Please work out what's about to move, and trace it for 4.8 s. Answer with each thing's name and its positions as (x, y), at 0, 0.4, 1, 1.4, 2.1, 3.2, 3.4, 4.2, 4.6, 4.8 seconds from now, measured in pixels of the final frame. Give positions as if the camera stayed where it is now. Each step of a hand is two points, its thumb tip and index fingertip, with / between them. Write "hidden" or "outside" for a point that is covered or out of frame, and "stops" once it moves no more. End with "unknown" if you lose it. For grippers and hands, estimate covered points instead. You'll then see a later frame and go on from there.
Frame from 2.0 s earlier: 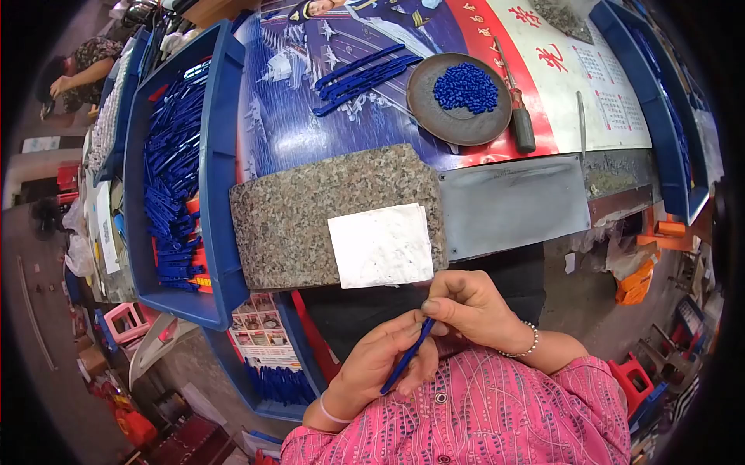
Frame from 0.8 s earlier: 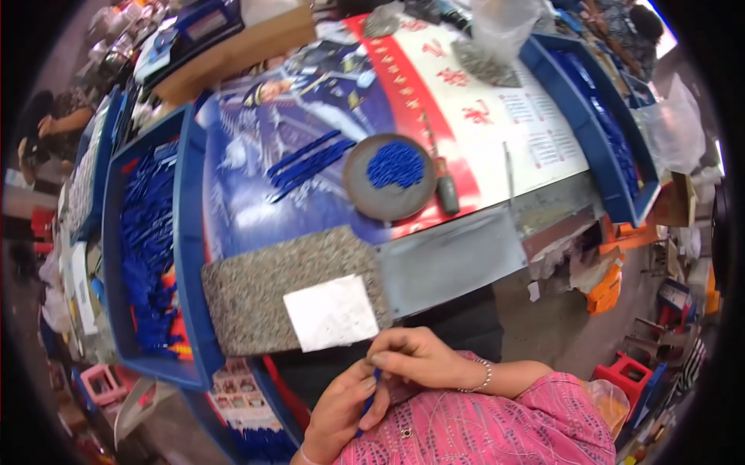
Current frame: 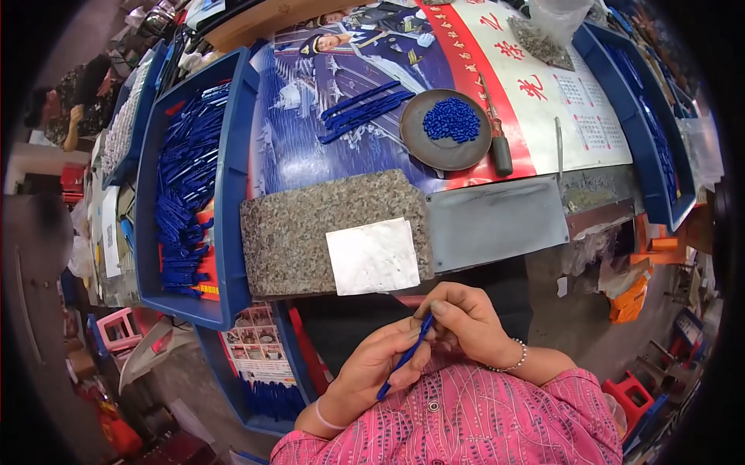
blue plastic hooked stick: (407, 353) (405, 357) (419, 360) (416, 357) (433, 356) (400, 361) (398, 357) (395, 347) (373, 337) (368, 335)
left hand: (414, 328)/(430, 334) (410, 332)/(429, 335) (427, 345)/(432, 337) (420, 344)/(424, 335) (438, 345)/(440, 341) (406, 344)/(415, 343) (408, 347)/(411, 341) (405, 345)/(398, 333) (377, 336)/(388, 327) (371, 326)/(386, 318)
right hand: (434, 303)/(422, 316) (433, 305)/(422, 320) (437, 307)/(423, 319) (433, 304)/(419, 318) (452, 311)/(438, 322) (418, 306)/(409, 322) (413, 308)/(404, 319) (417, 312)/(405, 319) (566, 177)/(567, 167) (568, 147)/(571, 135)

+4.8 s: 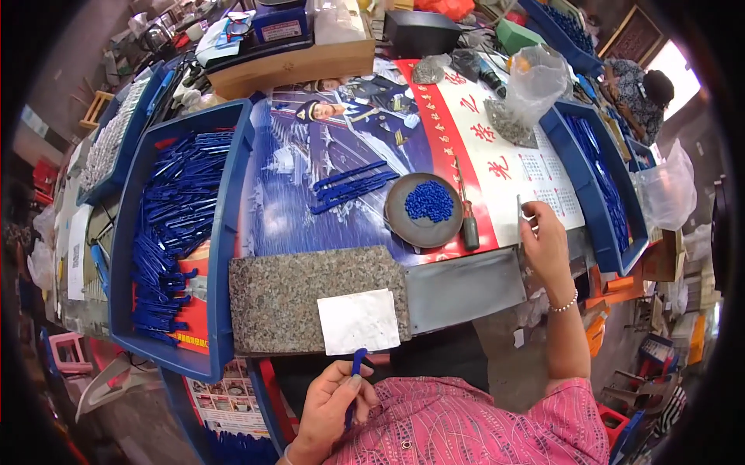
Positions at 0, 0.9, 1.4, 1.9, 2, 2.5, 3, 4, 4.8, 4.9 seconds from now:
blue plastic hooked stick: (353, 386) (350, 360) (329, 322) (318, 287) (318, 287) (316, 287) (318, 289) (330, 290) (334, 287) (334, 286)
dark-handled screwdriver-like tool: (467, 209) (470, 196) (489, 273) (393, 288) stops
left hand: (356, 379)/(368, 370) (355, 362)/(372, 351) (334, 314)/(353, 309) (322, 284)/(342, 283) (321, 283)/(341, 282) (325, 286)/(328, 308) (329, 288)/(332, 306) (336, 292)/(331, 290) (341, 290)/(331, 293) (342, 290)/(331, 293)
right hand: (526, 218)/(529, 207) (481, 201)/(476, 178) (487, 262)/(467, 235) (412, 315)/(389, 282) (411, 313)/(388, 281) (409, 312)/(385, 278) (409, 313)/(384, 279) (421, 327)/(392, 286) (404, 308)/(408, 295) (403, 308)/(409, 296)

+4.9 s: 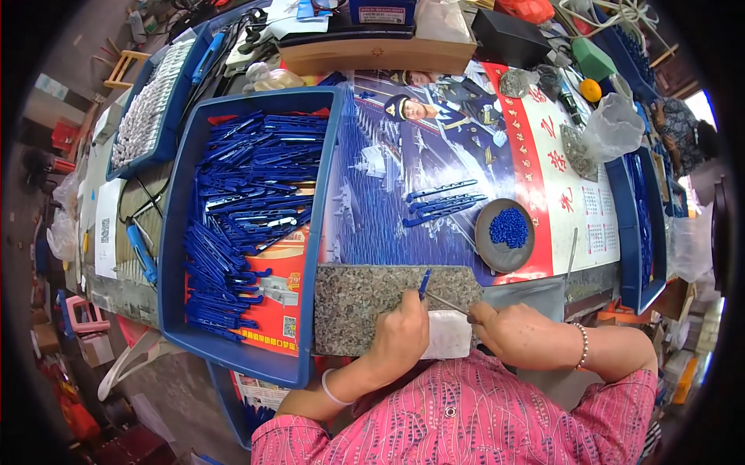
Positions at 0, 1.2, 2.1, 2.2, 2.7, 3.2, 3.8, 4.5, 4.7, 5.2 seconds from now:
blue plastic hooked stick: (419, 300) (385, 338) (388, 340) (388, 340) (391, 340) (393, 350) (388, 361) (393, 358) stops
dark-handled screwdriver-like tool: (475, 317) (458, 350) (453, 349) (453, 349) (455, 350) (452, 361) (435, 370) (427, 373) stops
left hand: (425, 304)/(415, 306) (390, 336)/(406, 341) (396, 339)/(409, 343) (396, 340)/(409, 342) (400, 339)/(407, 345) (399, 350)/(401, 358) (396, 359)/(405, 368) stops
right hand: (482, 332)/(486, 319) (479, 371)/(466, 350) (480, 370)/(460, 350) (481, 371)/(460, 350) (482, 369)/(463, 348) (482, 388)/(454, 359) (463, 395)/(439, 368) (451, 395)/(430, 371) (450, 397)/(431, 372) (443, 400)/(428, 373)

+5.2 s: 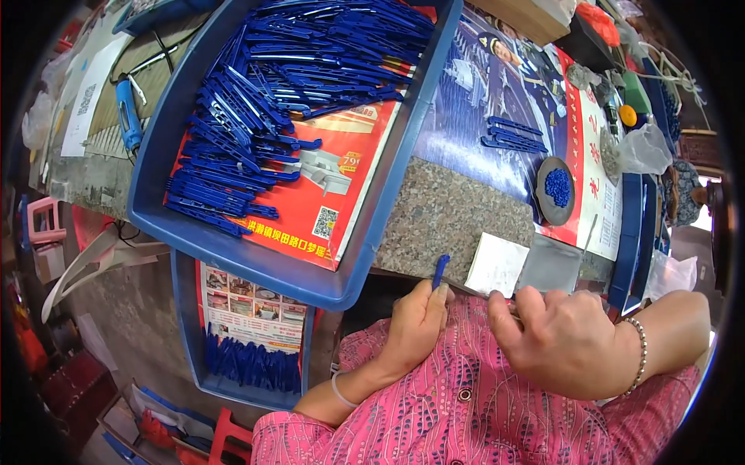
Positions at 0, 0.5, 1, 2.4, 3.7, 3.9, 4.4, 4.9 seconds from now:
blue plastic hooked stick: (434, 287) (435, 285) (439, 282) (426, 282) (489, 328) stops
dark-handled screwdriver-like tool: (504, 303) (499, 301) (500, 297) (508, 308) (522, 296) (520, 294) (519, 294) (520, 302)
left hand: (444, 288)/(449, 300) (444, 285)/(445, 295) (447, 283)/(447, 290) (438, 282)/(448, 291) (490, 328)/(492, 314) (488, 327)/(487, 313) (490, 327)/(490, 313) (482, 328)/(493, 315)
right hand: (523, 332)/(511, 299) (518, 332)/(511, 299) (520, 317)/(508, 298) (515, 332)/(515, 306) (509, 310)/(502, 304) (508, 306)/(500, 303) (506, 308)/(501, 305) (505, 318)/(499, 308)

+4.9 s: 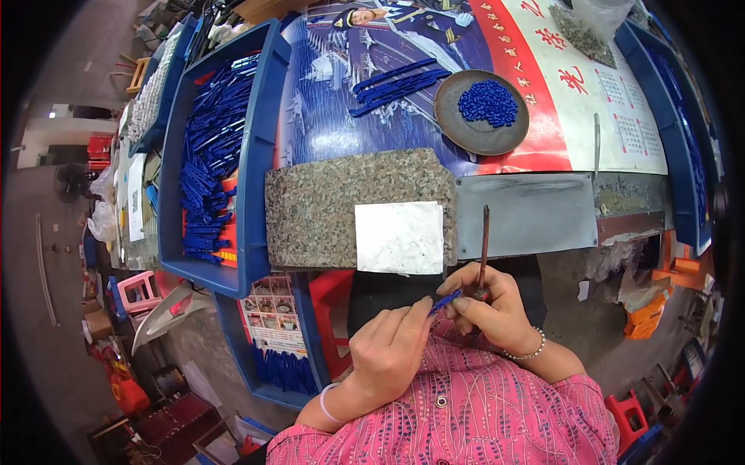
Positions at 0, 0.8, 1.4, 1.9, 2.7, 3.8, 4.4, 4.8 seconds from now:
blue plastic hooked stick: (428, 314) (457, 298) (432, 304) (428, 315) (431, 308) (397, 290) (355, 295) (366, 286)
dark-handled screwdriver-like tool: (482, 277) (533, 303) (500, 318) (500, 320) (500, 324) (452, 250) (436, 271) (430, 257)
smudged white paper: (399, 237) (399, 237) (399, 237) (399, 237) (399, 237) (397, 233) (390, 230) (383, 188)
left hand: (426, 317)/(424, 299) (463, 299)/(476, 298) (432, 295)/(454, 305) (430, 296)/(452, 301) (429, 292)/(446, 291) (404, 280)/(422, 281) (351, 291)/(375, 291) (367, 283)/(388, 282)
right hand: (458, 301)/(446, 289) (524, 327)/(530, 290) (505, 348)/(505, 312) (508, 346)/(507, 315) (510, 348)/(505, 320) (460, 275)/(446, 245) (441, 299)/(422, 262) (442, 281)/(420, 238)

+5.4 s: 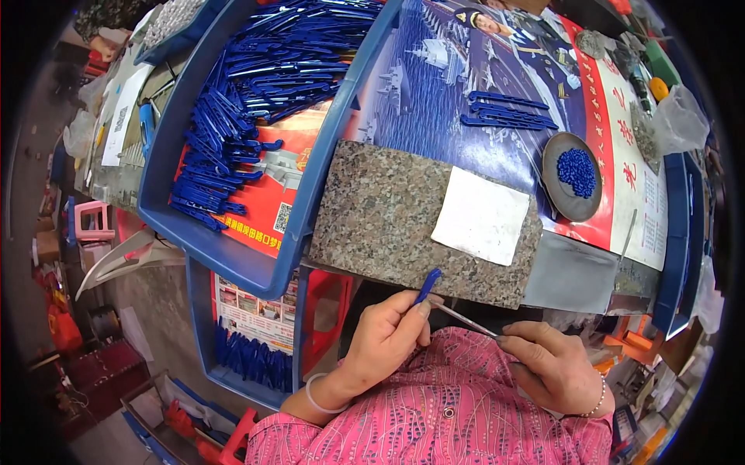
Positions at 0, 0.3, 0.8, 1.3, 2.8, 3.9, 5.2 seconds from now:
blue plastic hooked stick: (416, 303) (415, 304) (416, 302) (415, 303) (448, 349) (458, 354) (458, 368)
dark-handled screwdriver-like tool: (494, 336) (492, 334) (489, 332) (484, 332) (509, 331) (515, 337) (501, 352)
left hand: (425, 308)/(437, 307) (424, 306)/(433, 300) (424, 305)/(421, 313) (424, 310)/(415, 306) (458, 352)/(461, 336) (465, 356)/(468, 337) (469, 354)/(482, 355)
right hand: (519, 367)/(508, 342) (516, 365)/(506, 340) (515, 360)/(505, 335) (508, 362)/(494, 333) (497, 359)/(509, 324) (500, 351)/(506, 343) (489, 364)/(495, 346)

